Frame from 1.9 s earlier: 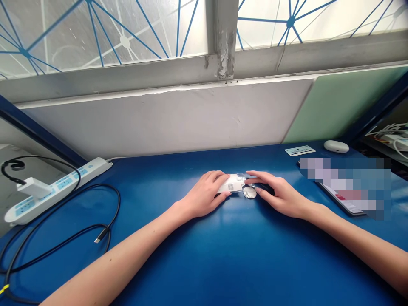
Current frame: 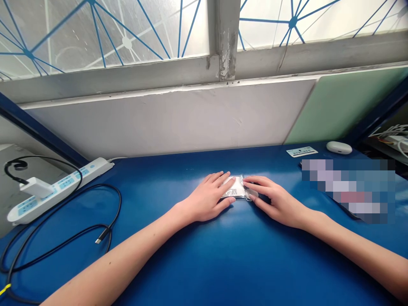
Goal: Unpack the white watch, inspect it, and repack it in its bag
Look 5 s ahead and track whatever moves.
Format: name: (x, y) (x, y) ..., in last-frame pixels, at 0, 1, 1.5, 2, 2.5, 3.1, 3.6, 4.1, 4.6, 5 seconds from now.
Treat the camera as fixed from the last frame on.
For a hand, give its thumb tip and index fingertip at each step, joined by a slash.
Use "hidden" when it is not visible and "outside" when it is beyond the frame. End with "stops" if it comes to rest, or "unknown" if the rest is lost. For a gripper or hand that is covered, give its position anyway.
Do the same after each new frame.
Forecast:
white wristwatch: hidden hidden hidden hidden (253, 175) (247, 187) (245, 190) (243, 190) stops
clear plastic bag with white label: (237, 188) (235, 188) (239, 187) (241, 190) (250, 181) (248, 193) (247, 196) (244, 194) (243, 191) (243, 191)
left hand: (234, 201)/(237, 181) (233, 198)/(238, 181) (234, 196)/(238, 180) (235, 199)/(242, 184) (240, 208)/(233, 167) (241, 219)/(237, 170) (241, 219)/(236, 177) (239, 215)/(233, 174) (237, 212)/(232, 174) (236, 211)/(232, 174)
right hand: (252, 197)/(240, 185) (245, 199)/(235, 188) (253, 184)/(242, 179) (260, 183)/(255, 183) (267, 168)/(263, 168) (255, 173)/(248, 174) (255, 200)/(243, 177) (253, 211)/(243, 174) (252, 208)/(245, 171) (258, 209)/(248, 172)

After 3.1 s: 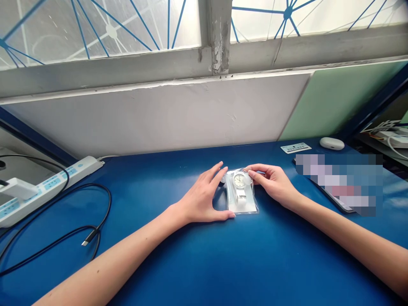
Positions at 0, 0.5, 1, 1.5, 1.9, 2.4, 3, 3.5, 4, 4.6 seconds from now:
clear plastic bag with white label: (241, 191) (240, 194) (237, 192) (236, 189) (236, 189) (236, 189) (236, 189) (233, 183) (233, 187) (233, 188)
left hand: (233, 218)/(230, 168) (234, 217)/(230, 175) (232, 213)/(227, 172) (230, 210)/(225, 172) (229, 209)/(225, 172) (230, 210)/(225, 172) (232, 210)/(225, 171) (223, 190)/(226, 173) (228, 202)/(228, 176) (225, 208)/(224, 174)
right hand: (248, 171)/(241, 172) (248, 198)/(236, 175) (247, 209)/(236, 171) (245, 206)/(239, 169) (251, 207)/(242, 169) (250, 206)/(241, 168) (250, 206)/(240, 169) (249, 190)/(242, 172) (250, 194)/(241, 172) (252, 199)/(241, 171)

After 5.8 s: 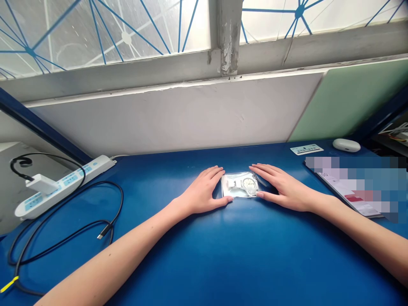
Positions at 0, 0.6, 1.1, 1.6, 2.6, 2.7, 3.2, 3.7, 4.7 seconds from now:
left hand: (233, 201)/(227, 172) (233, 201)/(224, 173) (232, 201)/(225, 174) (231, 202)/(226, 175) (228, 192)/(229, 181) (229, 194)/(230, 179) (228, 199)/(231, 171) (232, 203)/(231, 178) (233, 201)/(226, 176)
right hand: (258, 195)/(249, 168) (260, 196)/(250, 169) (260, 198)/(250, 169) (260, 198)/(250, 168) (262, 188)/(249, 183) (262, 182)/(254, 180) (259, 178)/(252, 168) (261, 188)/(252, 175) (259, 197)/(249, 173)

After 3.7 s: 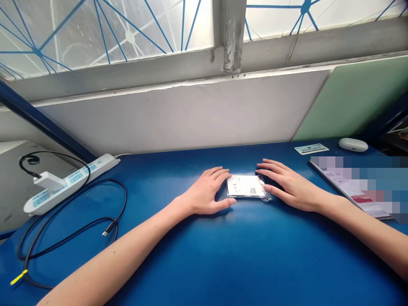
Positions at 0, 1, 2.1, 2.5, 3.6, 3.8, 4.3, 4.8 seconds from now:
left hand: (235, 202)/(234, 177) (236, 200)/(229, 175) (241, 195)/(234, 175) (241, 196)/(234, 176) (233, 193)/(232, 173) (236, 196)/(232, 174) (239, 197)/(234, 178) (239, 200)/(234, 178)
right hand: (265, 187)/(255, 174) (262, 196)/(252, 172) (253, 188)/(251, 176) (261, 182)/(249, 173) (261, 185)/(251, 178) (258, 190)/(251, 178) (258, 193)/(250, 184) (258, 192)/(253, 188)

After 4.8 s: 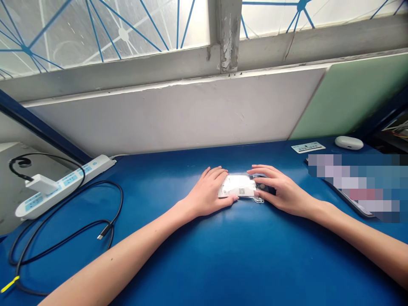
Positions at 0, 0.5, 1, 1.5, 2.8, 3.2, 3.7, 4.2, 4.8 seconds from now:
white wristwatch: hidden hidden hidden hidden (260, 182) (263, 182) (260, 180) (263, 165) (248, 178)
clear plastic bag with white label: (239, 186) (238, 186) (238, 186) (238, 184) (238, 185) (238, 184) (238, 185) (240, 185) (248, 191)
left hand: (236, 200)/(231, 178) (237, 200)/(231, 179) (237, 199)/(232, 179) (236, 196)/(229, 178) (236, 198)/(231, 176) (236, 195)/(229, 176) (235, 196)/(228, 177) (236, 197)/(228, 174) (238, 191)/(255, 180)
right hand: (255, 191)/(250, 188) (256, 191)/(251, 187) (257, 190)/(250, 185) (260, 188)/(252, 181) (257, 193)/(251, 181) (262, 191)/(256, 180) (265, 188)/(256, 179) (270, 172)/(262, 157) (258, 189)/(246, 176)

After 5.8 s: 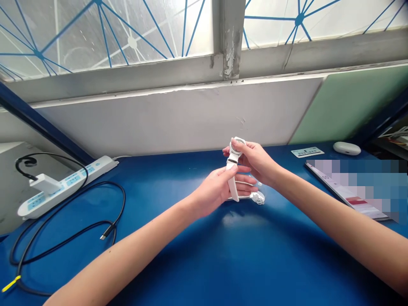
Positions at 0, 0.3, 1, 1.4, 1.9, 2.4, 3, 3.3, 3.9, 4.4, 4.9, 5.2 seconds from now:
white wristwatch: (234, 162) (237, 174) (238, 170) (236, 170) (236, 171) (238, 168) (240, 168) (242, 168) (241, 162) (235, 153) (233, 161) (232, 164)
left hand: (242, 164)/(253, 172) (244, 176)/(255, 183) (244, 174)/(255, 182) (240, 175)/(252, 183) (240, 177)/(253, 185) (244, 176)/(252, 183) (255, 189)/(254, 187) (247, 174)/(257, 181) (245, 173)/(261, 185) (246, 173)/(250, 162) (246, 177)/(247, 175) (249, 176)/(253, 189)
right hand: (232, 139)/(231, 152) (231, 144)/(217, 154) (234, 148)/(220, 150) (233, 147)/(219, 152) (236, 143)/(218, 152) (235, 141)/(222, 148) (235, 136)/(230, 147) (234, 136)/(229, 144) (235, 143)/(227, 139) (233, 140)/(231, 144) (227, 150)/(229, 155) (224, 150)/(224, 158)

